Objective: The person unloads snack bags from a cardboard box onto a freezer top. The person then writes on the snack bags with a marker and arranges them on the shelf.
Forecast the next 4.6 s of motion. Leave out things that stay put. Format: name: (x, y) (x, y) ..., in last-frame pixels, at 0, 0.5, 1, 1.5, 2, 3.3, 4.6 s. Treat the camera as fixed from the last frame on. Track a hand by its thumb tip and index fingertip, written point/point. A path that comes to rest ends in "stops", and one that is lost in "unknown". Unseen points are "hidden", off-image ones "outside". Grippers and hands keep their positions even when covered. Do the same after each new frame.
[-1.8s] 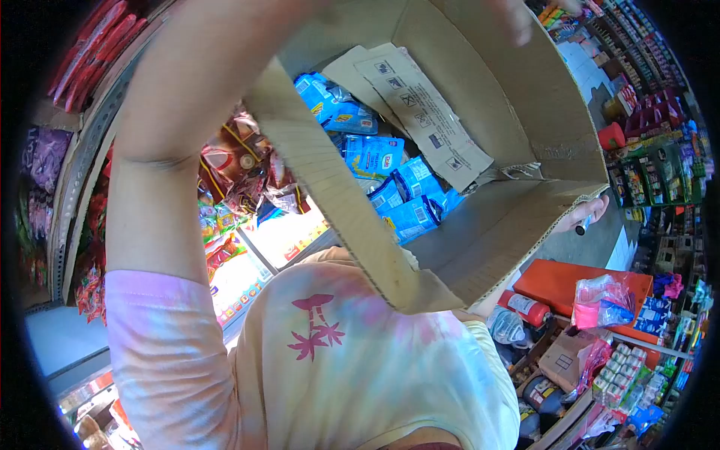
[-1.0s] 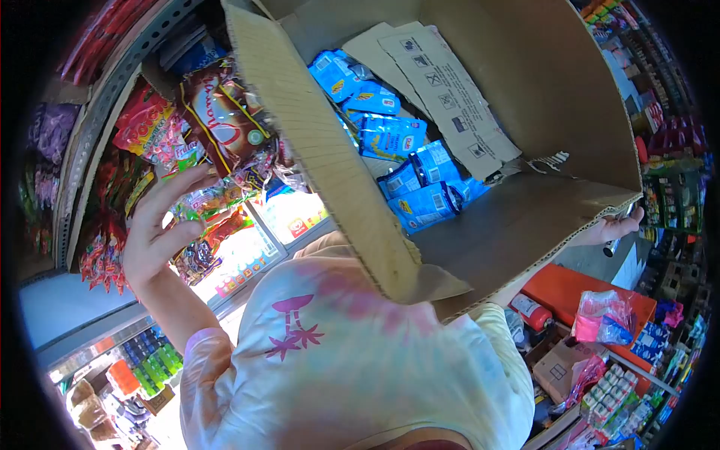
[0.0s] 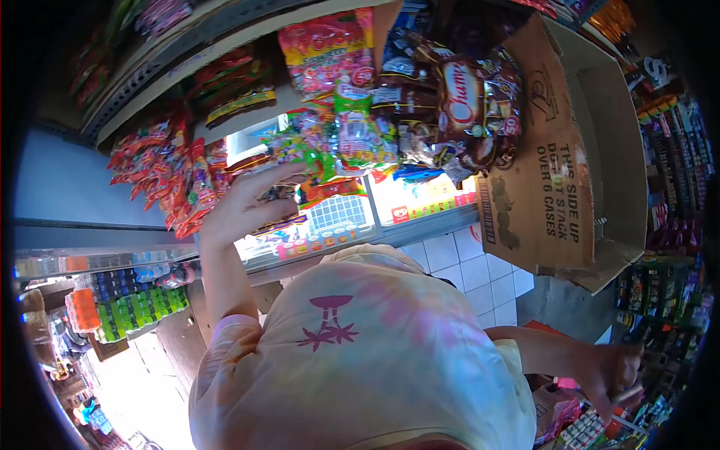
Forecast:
open cardboard box: (562, 157) (562, 157) (562, 157) (562, 157) (562, 157) (580, 164) (610, 224)
black and silver marker: (628, 423) (394, 209) (384, 198) (359, 156) outside outside outside
left hand: (293, 207)/(304, 167) (295, 253)/(303, 231) (298, 260)/(307, 242) (274, 210)/(281, 185) (257, 248)/(257, 231) (574, 157)/(593, 154) (604, 189)/(607, 190)
right hand: (609, 420)/(634, 380) (386, 219)/(390, 206) (385, 209)/(385, 197) (340, 175)/(333, 159) outside (634, 203)/(635, 205) (635, 305)/(636, 306)

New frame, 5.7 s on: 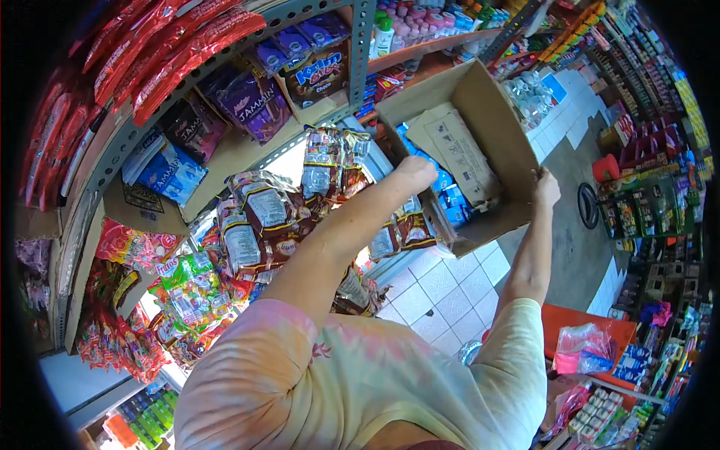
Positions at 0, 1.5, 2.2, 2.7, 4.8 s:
brown Champi candy bag: (356, 292) (356, 292) (308, 314) (254, 325) (259, 316)
left hand: (423, 178)/(423, 178) (380, 236)/(393, 205) (291, 345)/(278, 339) (234, 351)/(221, 342) unknown
right hand: (534, 169)/(539, 172) (392, 270)/(407, 243) (356, 319)/(367, 277) (342, 307)/(366, 273) unknown

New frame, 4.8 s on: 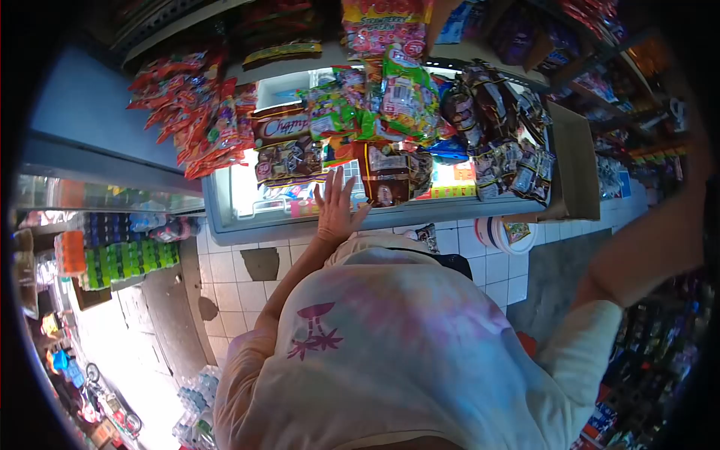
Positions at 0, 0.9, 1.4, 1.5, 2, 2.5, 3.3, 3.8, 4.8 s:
brown Champi candy bag: (396, 175) (407, 178) (412, 167) stops
brown Champi candy bag: (422, 236) (422, 236) (422, 236) (422, 236) (422, 236) (422, 236) (422, 236) (435, 237) (557, 249)

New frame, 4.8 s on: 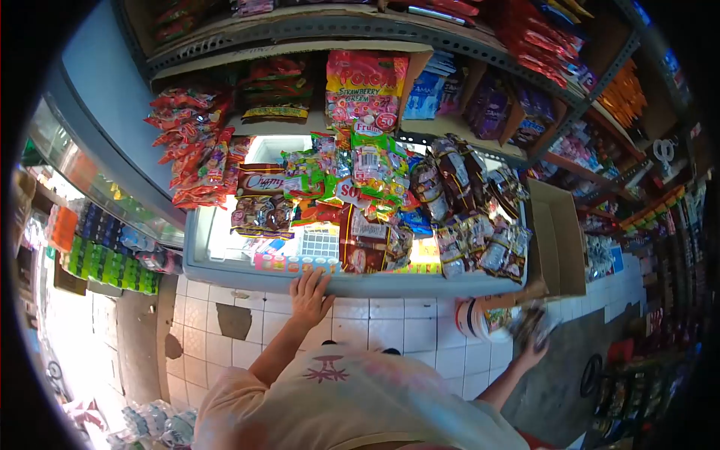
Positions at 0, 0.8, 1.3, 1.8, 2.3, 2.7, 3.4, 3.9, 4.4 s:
brown Champi candy bag: (532, 326) (519, 184) (508, 163) stops
left hand: (332, 298)/(326, 277) (329, 296)/(325, 274) (289, 250)/(263, 239) stops
right hand: (529, 336)/(543, 336) (527, 186)/(533, 162) (587, 163)/(610, 130) (584, 229)/(688, 231) (562, 177)/(662, 166) (588, 207)/(632, 144) (548, 40)/(527, 5) (636, 112)/(604, 40) unknown

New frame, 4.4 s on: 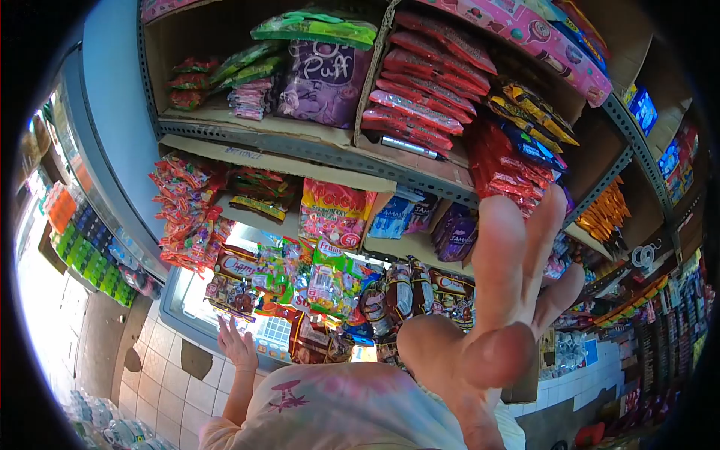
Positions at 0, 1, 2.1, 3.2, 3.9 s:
green Frutos candy bag: (334, 281) (334, 281) (334, 281) (297, 255) (313, 267)
left hand: (248, 333)/(231, 319) (249, 333)/(231, 318) (246, 327)/(229, 314) (300, 289)/(291, 256) (303, 275)/(292, 255)
right hand: (510, 271)/(580, 248) (412, 142)/(412, 124) (381, 152)/(399, 143) (377, 157)/(401, 145) (391, 155)/(404, 145)

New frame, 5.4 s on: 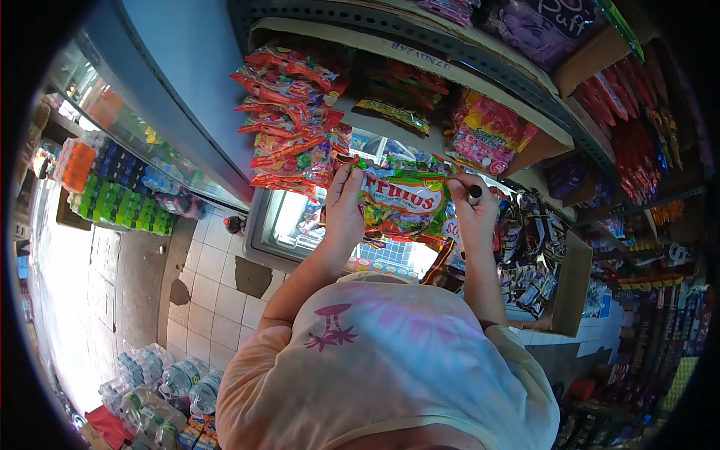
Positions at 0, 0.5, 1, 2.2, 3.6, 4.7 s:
black and silver marker: (474, 195) (487, 195) (502, 190) (503, 157) (455, 176) (485, 190)
green Frutos candy bag: (404, 202) (419, 202) (436, 208) (424, 180) (403, 147) (453, 150)
left hand: (354, 170)/(364, 159) (373, 170)/(378, 164) (387, 190)/(397, 177) (409, 203)/(410, 175) (396, 185)/(389, 146) (396, 185)/(394, 165)
right hand: (448, 185)/(451, 177) (463, 179)/(465, 172) (483, 172)/(483, 171) (477, 145)/(476, 141) (435, 194)/(429, 168) (462, 183)/(460, 161)

